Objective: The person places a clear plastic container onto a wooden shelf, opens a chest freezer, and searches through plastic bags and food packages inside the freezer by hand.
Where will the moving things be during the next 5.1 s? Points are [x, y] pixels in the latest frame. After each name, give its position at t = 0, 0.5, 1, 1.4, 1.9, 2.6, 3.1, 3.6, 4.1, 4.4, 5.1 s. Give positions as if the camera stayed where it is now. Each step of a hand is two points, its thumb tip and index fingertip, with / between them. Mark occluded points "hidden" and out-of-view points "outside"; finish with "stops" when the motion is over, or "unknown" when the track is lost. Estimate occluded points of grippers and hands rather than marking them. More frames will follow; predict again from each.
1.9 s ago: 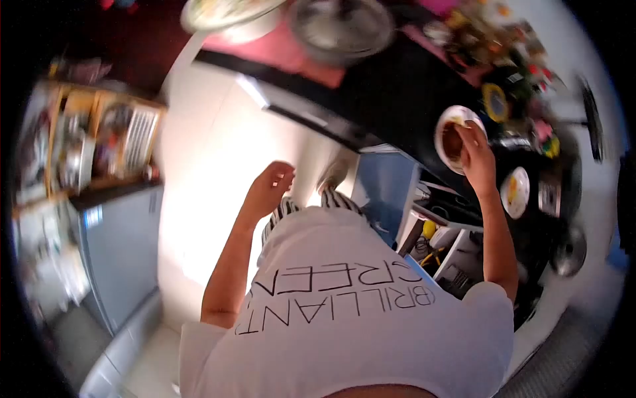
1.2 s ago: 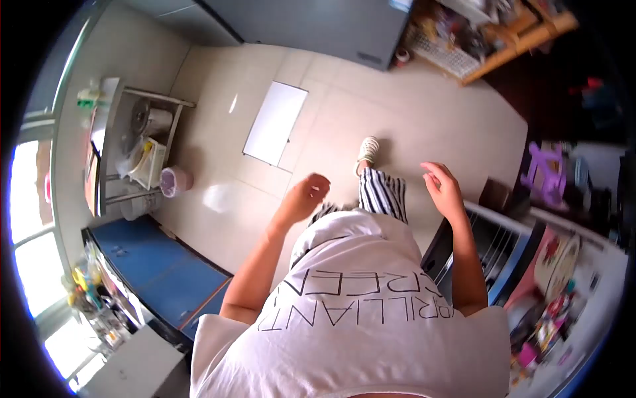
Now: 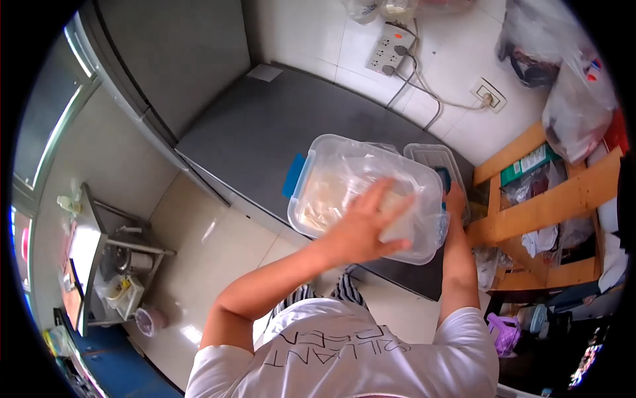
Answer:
clear plastic container with blue latches: [366, 201] [366, 201] [366, 201] [366, 201] [360, 205] [364, 203] [367, 202] [364, 197] [458, 269] [532, 337] [602, 277]
clear lid with blue handle: [439, 174] [442, 175] [432, 176] [370, 202] [367, 202] [370, 200] [378, 200] [378, 200] [495, 319] [558, 385] hidden
clear plastic bag of rice: [356, 194] [360, 208] [363, 205] hidden hidden hidden hidden hidden hidden hidden hidden
left hand: [405, 245]/[414, 198] [350, 227]/[342, 217] [326, 206]/[323, 190] [269, 184]/[267, 179] [298, 182]/[288, 174] [313, 201]/[293, 173] [306, 196]/[301, 167] [312, 205]/[288, 189] [443, 307]/[417, 247] [559, 363]/[574, 312] unknown
right hand: [444, 190]/[451, 183] [449, 181]/[453, 175] [459, 173]/[461, 156] [386, 191]/[381, 175] [383, 205]/[377, 195] [446, 201]/[450, 192] [425, 210]/[445, 193] [445, 199]/[439, 186] [539, 329]/[554, 294] unknown

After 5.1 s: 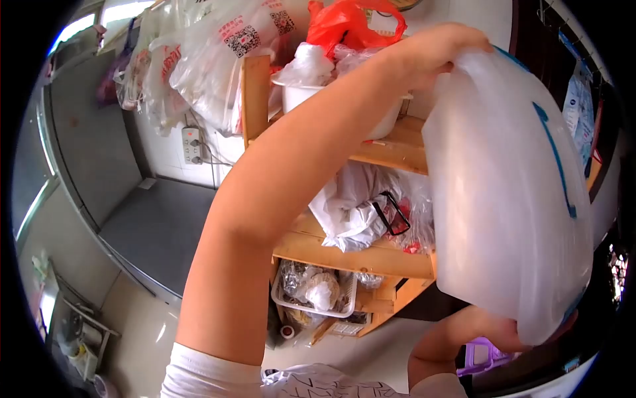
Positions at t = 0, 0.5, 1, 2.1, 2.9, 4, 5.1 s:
clear plastic container with blue latches: [492, 194] [481, 144] [460, 120] hidden hidden hidden hidden
clear lid with blue handle: [552, 174] [525, 95] hidden hidden hidden hidden hidden
gray chest freezer lid: [164, 227] [164, 227] [164, 227] [160, 214] [197, 177] stops
white plastic bag with long yellowish food: hidden hidden hidden [224, 283] [224, 283] hidden [211, 248]
left hand: [490, 49]/[494, 55] [445, 45]/[425, 53] [256, 274]/[253, 258] [127, 218]/[133, 213] [159, 282]/[164, 281] [173, 242]/[177, 233] [181, 270]/[181, 267]
right hand: [545, 281]/[575, 313] [546, 185]/[554, 158] [478, 113]/[474, 101] [204, 238]/[197, 225] [201, 165]/[201, 158] [243, 302]/[239, 298] [225, 235]/[230, 236]

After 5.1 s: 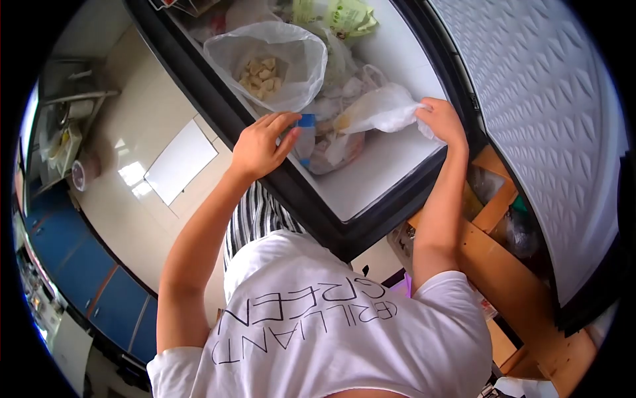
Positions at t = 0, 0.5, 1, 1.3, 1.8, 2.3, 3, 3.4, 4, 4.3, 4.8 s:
white plastic bag with long yellowish food: [380, 111] [395, 111] [337, 128] [332, 124] [336, 124] [397, 95] [387, 78] stops
water bottle with blue label: [305, 137] [305, 137] [305, 137] [305, 137] [305, 137] [305, 137] [305, 137] [315, 135] [351, 64] stops
clear plastic bag of pink meat: [336, 147] [336, 147] [336, 147] [336, 147] [336, 147] [336, 147] [336, 147] [336, 147] [336, 147] [323, 131] [318, 129]
left hand: [297, 132]/[297, 118] [259, 113]/[264, 94] [268, 113]/[274, 99] [266, 115]/[272, 102] [268, 118]/[274, 103] [293, 133]/[310, 115] [256, 84]/[251, 70] [246, 80]/[246, 74] stops
right hand: [417, 111]/[420, 114] [426, 117]/[429, 118] [319, 152]/[325, 154] [311, 152]/[319, 145] [340, 121]/[342, 117] [401, 91]/[401, 90] [322, 120]/[328, 115] [307, 141]/[311, 129] [355, 85]/[362, 75] [312, 163]/[310, 151] [330, 146]/[328, 131]

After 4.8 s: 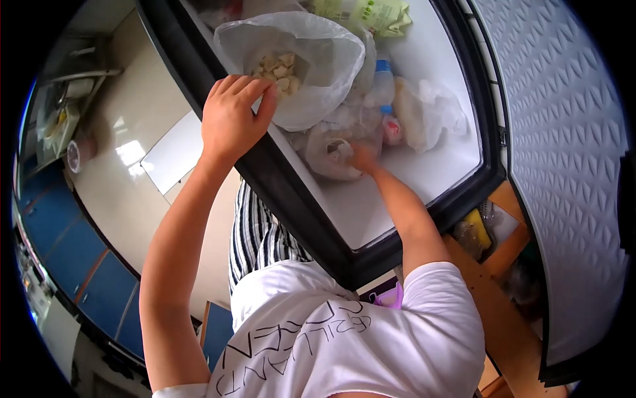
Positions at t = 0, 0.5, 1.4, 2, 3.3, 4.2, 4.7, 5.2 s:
clear plastic bag of pink meat: [341, 149] [343, 148] [329, 156] [329, 156] [329, 156] [342, 145] [341, 144] [348, 149]
translucent bag of dumplings: [288, 68] [288, 68] [257, 60] [357, 108] [342, 75] [284, 53] stops
left hand: [267, 90]/[268, 86] [270, 93]/[269, 88] [263, 103]/[274, 94] [265, 108]/[270, 105] [232, 91]/[236, 79] [239, 93]/[242, 82] stops
right hand: [344, 159]/[344, 142] [314, 160]/[315, 148] [252, 66]/[251, 50] [383, 98]/[374, 88] [365, 67]/[357, 50] [324, 163]/[328, 155] [351, 153]/[349, 151] [355, 141]/[352, 130]

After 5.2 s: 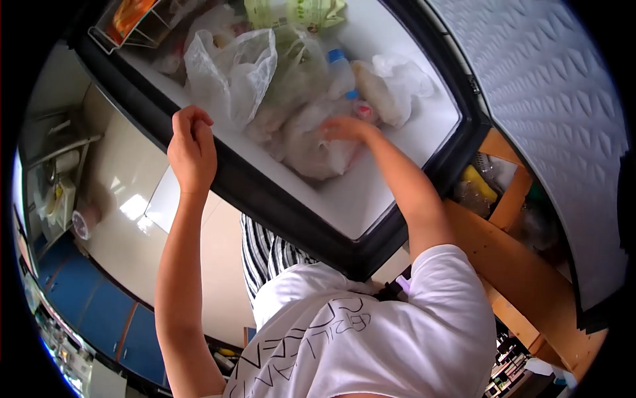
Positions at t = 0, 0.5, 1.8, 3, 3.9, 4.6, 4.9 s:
white plastic bag with long yellowish food: [390, 88] [396, 86] [311, 173] stops
clear plastic bag of pink meat: [320, 144] [334, 141] stops
white plastic bag with red print: [365, 111] [365, 111] [365, 111] [376, 98] [367, 136] [383, 104] [373, 107]
left hand: [198, 122]/[200, 114] [199, 122]/[201, 115] [203, 124]/[206, 117] stops
right hand: [331, 135]/[326, 125] [391, 93]/[378, 77] [338, 129]/[342, 131] [370, 98]/[372, 101] [317, 149]/[321, 142] [403, 115]/[401, 106] [384, 125]/[387, 116]

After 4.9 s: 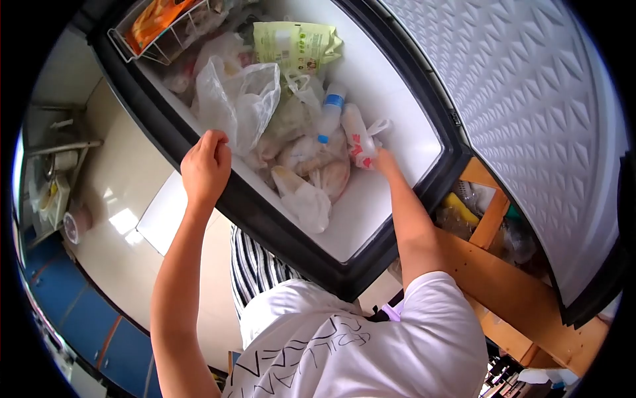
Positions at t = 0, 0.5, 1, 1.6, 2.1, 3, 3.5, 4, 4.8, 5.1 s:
water bottle with blue label: [331, 112] [331, 112] [361, 138] [359, 173] [357, 194] [352, 188] [348, 184] stops
clear plastic bag of green vegetables: [294, 111] [294, 111] [294, 111] [294, 111] [294, 111] [295, 112] [321, 137] [319, 145] hidden hidden
light green food pouch: [296, 46] [296, 46] [296, 46] [296, 46] [296, 46] [296, 46] [296, 46] [296, 46] [328, 128] [316, 137]
left hand: [220, 145]/[221, 140] [219, 146]/[221, 142] [221, 147]/[224, 143] [222, 147]/[224, 144] [222, 149]/[225, 146] [225, 149]/[226, 147] [226, 150]/[226, 147] [227, 154]/[228, 152] [239, 173]/[241, 161] [238, 155]/[249, 136]
right hand: [372, 157]/[374, 149] [331, 121]/[341, 111] [358, 136]/[363, 136] [354, 176]/[360, 165] [345, 195]/[349, 184] [294, 92]/[300, 85] [351, 128]/[349, 129] [329, 129]/[322, 108] [314, 155]/[309, 152] [292, 115]/[290, 107]

